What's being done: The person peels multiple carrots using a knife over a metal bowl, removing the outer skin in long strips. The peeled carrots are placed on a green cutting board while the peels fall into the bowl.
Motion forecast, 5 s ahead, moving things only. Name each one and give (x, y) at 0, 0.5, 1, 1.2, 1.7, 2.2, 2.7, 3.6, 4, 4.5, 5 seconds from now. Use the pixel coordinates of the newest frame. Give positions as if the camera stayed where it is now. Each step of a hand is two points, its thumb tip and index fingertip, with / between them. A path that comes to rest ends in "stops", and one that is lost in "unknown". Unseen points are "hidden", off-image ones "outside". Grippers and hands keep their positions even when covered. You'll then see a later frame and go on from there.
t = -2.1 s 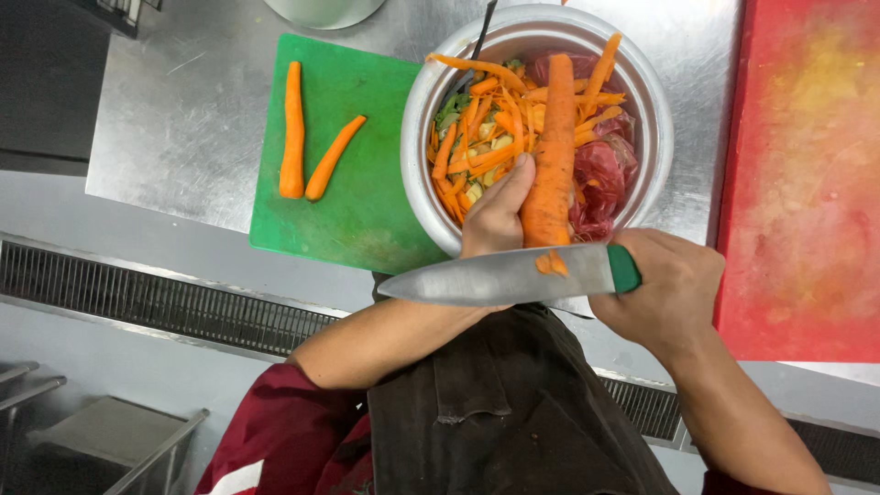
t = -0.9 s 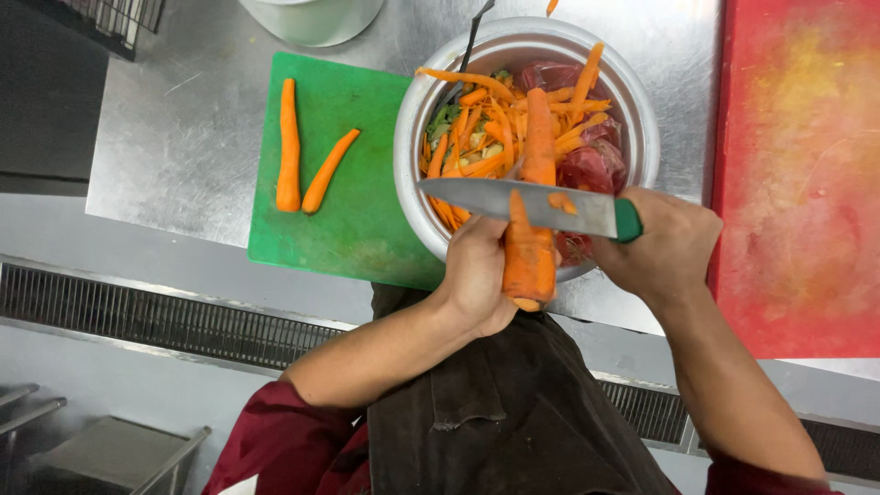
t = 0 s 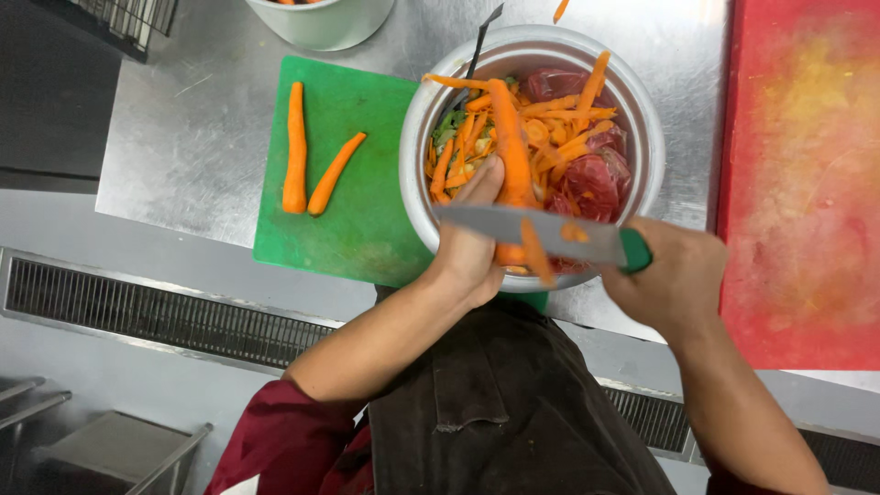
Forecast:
green-handled chef's knife: (557, 234) (527, 262) (519, 266) (538, 231) (571, 187) (552, 186) (594, 139) (542, 238) (538, 231) (564, 187) (567, 171)
thick carrot: (513, 176) (508, 163) (523, 165) (520, 174) (517, 198) (533, 209) (513, 212) (520, 171) (532, 181) (522, 202) (542, 232)
left hand: (490, 164)/(521, 159) (481, 155)/(514, 150) (495, 162)/(523, 141) (493, 171)/(527, 153) (485, 191)/(522, 178) (501, 197)/(538, 191) (484, 195)/(526, 182) (495, 163)/(538, 144) (508, 166)/(552, 142) (493, 181)/(537, 184) (516, 207)/(550, 179)
right hand: (608, 248)/(624, 252) (589, 247)/(607, 251) (578, 251)/(604, 259) (581, 230)/(613, 239) (606, 197)/(636, 221) (598, 184)/(625, 207) (629, 184)/(652, 197) (597, 236)/(616, 246) (591, 238)/(620, 246) (611, 197)/(638, 216) (612, 193)/(642, 214)

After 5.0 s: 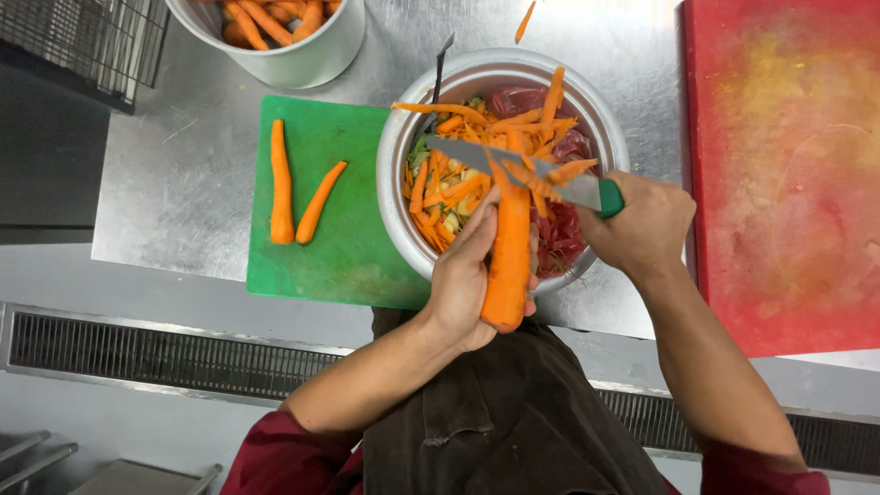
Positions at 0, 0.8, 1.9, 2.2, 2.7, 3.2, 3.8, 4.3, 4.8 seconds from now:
green-handled chef's knife: (536, 173) (500, 288) (535, 220) (522, 200) (537, 181) (542, 164) (492, 291) (514, 257) (506, 253)
thick carrot: (512, 234) (492, 192) (512, 194) (507, 207) (493, 222) (509, 236) (483, 187) (460, 176) (475, 172)
left hand: (484, 212)/(515, 183) (461, 171)/(506, 157) (484, 174)/(533, 172) (489, 198)/(512, 202) (464, 193)/(511, 205) (483, 209)/(523, 221) (449, 174)/(489, 152) (431, 159)/(465, 127) (445, 158)/(481, 127)
right hand: (581, 191)/(612, 208) (563, 274)/(580, 274) (569, 234)/(601, 240) (564, 207)/(598, 224) (580, 194)/(608, 212) (590, 197)/(615, 206) (554, 274)/(570, 271) (570, 247)/(584, 246) (564, 241)/(587, 244)

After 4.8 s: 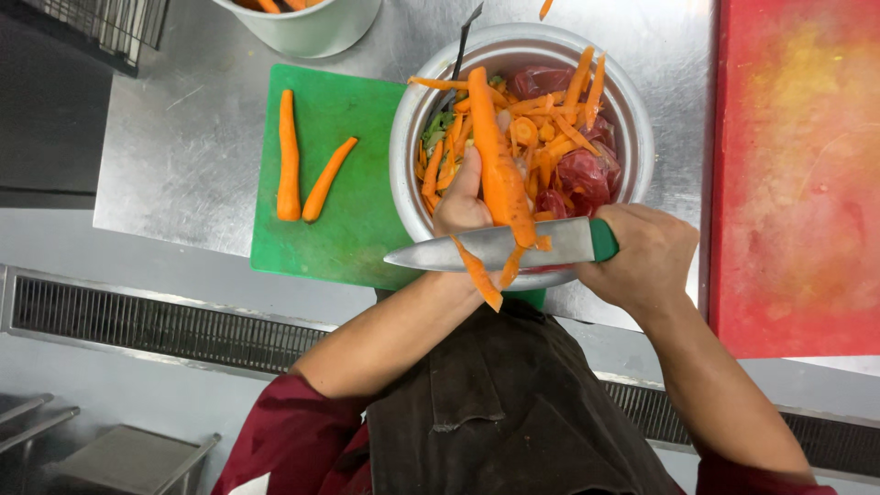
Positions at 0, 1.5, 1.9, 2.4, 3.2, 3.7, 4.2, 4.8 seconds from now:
green-handled chef's knife: (520, 246) (522, 208) (516, 228) (563, 181) (583, 136) (505, 290) (559, 197) (537, 217)
thick carrot: (496, 161) (495, 182) (511, 187) (513, 197) (522, 229) (510, 178) (497, 179) (509, 184)
left hand: (466, 143)/(506, 113) (469, 169)/(504, 153) (485, 179)/(509, 175) (483, 184)/(514, 175) (490, 210)/(534, 194) (479, 162)/(517, 166) (475, 176)/(504, 167) (481, 170)/(512, 171)
right hand: (581, 237)/(605, 242) (575, 239)/(597, 249) (584, 239)/(607, 251) (603, 209)/(630, 223) (622, 182)/(645, 197) (575, 275)/(587, 273) (602, 219)/(626, 229) (590, 223)/(616, 233)

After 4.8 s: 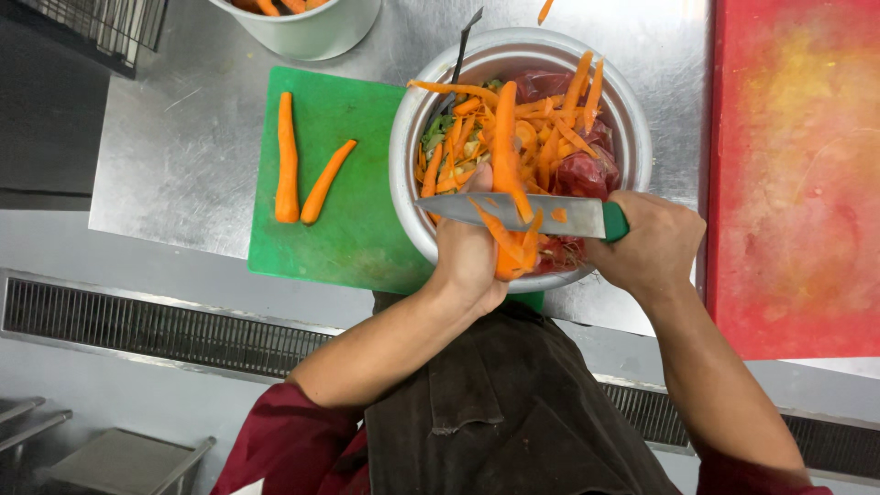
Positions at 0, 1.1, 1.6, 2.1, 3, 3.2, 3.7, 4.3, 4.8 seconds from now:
green-handled chef's knife: (536, 214) (567, 148) (535, 253) (547, 213) (559, 169) (567, 184) (582, 131) (521, 281) (592, 209)
thick carrot: (509, 182) (520, 220) (498, 169) (501, 169) (516, 196) (518, 199) (524, 213) (505, 168) (511, 175)
left hand: (481, 168)/(511, 169) (489, 192)/(532, 203) (468, 155)/(511, 136) (469, 154)/(516, 135) (484, 173)/(527, 185) (485, 177)/(525, 193) (489, 191)/(543, 174) (475, 152)/(521, 135) (480, 151)/(531, 137)
right hand: (589, 220)/(616, 230) (614, 180)/(639, 195) (592, 257)/(609, 262) (601, 225)/(619, 233) (605, 196)/(631, 209) (609, 206)/(631, 213) (619, 174)/(644, 186) (588, 267)/(603, 269) (621, 220)/(657, 245)

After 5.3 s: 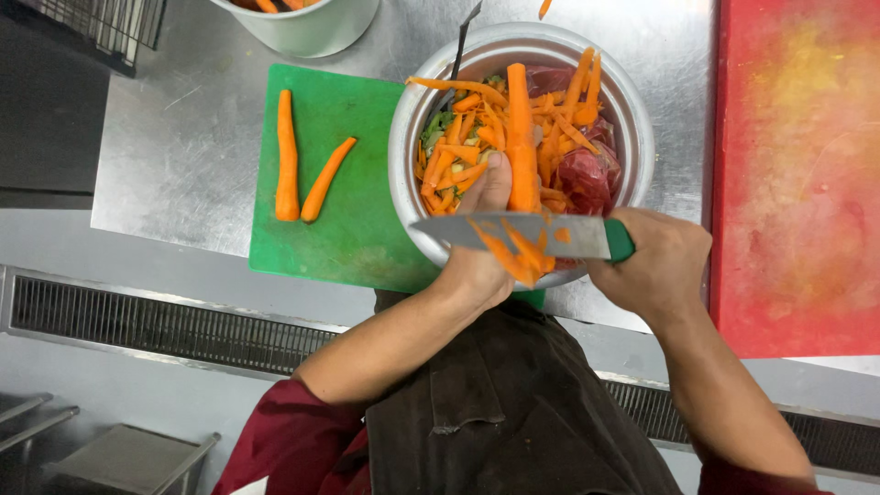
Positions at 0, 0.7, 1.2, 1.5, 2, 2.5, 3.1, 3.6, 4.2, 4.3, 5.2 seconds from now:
green-handled chef's knife: (539, 235) (556, 195) (554, 173) (586, 125) (524, 273) (529, 261) (558, 195) (601, 126) (619, 214) (634, 232) (663, 283)
thick carrot: (524, 170) (522, 188) (530, 201) (530, 215) (516, 171) (518, 170) (534, 195) (524, 212) (298, 115) (312, 132) (301, 150)
left hand: (492, 155)/(540, 170) (497, 184)/(529, 168) (505, 185)/(542, 197) (501, 190)/(552, 178) (490, 159)/(536, 147) (486, 163)/(528, 168) (512, 196)/(539, 198) (493, 189)/(544, 182) (301, 117)/(281, 110) (323, 132)/(297, 119) (409, 279)/(425, 263)
right hand: (594, 238)/(609, 239) (602, 203)/(627, 219) (598, 193)/(622, 205) (622, 170)/(647, 184) (593, 265)/(605, 263) (585, 255)/(595, 248) (603, 202)/(634, 224) (632, 175)/(650, 193) (634, 246)/(646, 291) (649, 262)/(664, 306) (676, 311)/(689, 344)

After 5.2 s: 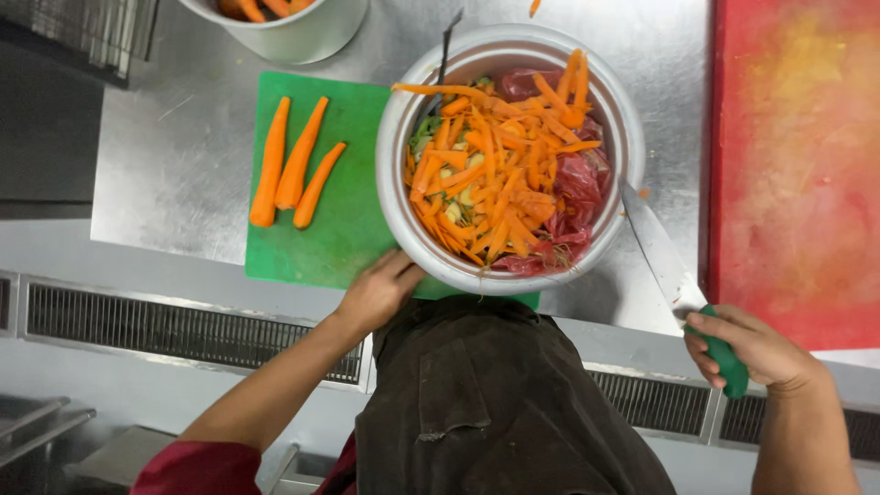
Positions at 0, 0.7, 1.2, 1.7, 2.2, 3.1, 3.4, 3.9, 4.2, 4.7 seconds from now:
green-handled chef's knife: (678, 282) (773, 149) (808, 173) (808, 173) (820, 236) (856, 393) (840, 387) (660, 204) (595, 203) (687, 214)
long unpeeled carrot: hidden outside outside outside outside (460, 11) outside (544, 169) (501, 195) (498, 209)
thin strip of carrot peel: (533, 7) (533, 7) (533, 7) outside hidden hidden hidden hidden hidden hidden
left hand: (409, 284)/(425, 268) (668, 220)/(693, 187) (635, 178)/(624, 165) outside (637, 133)/(662, 131) outside outside (477, 199)/(461, 169) (469, 220)/(453, 179) (480, 205)/(512, 215)
right hand: (689, 312)/(704, 347) (770, 203)/(811, 200) (634, 219)/(635, 196) (658, 204)/(661, 197) (845, 262)/(865, 260) (773, 414)/(782, 418) (748, 411)/(746, 416) (641, 291)/(649, 300) (594, 285)/(602, 294) (628, 291)/(631, 303)

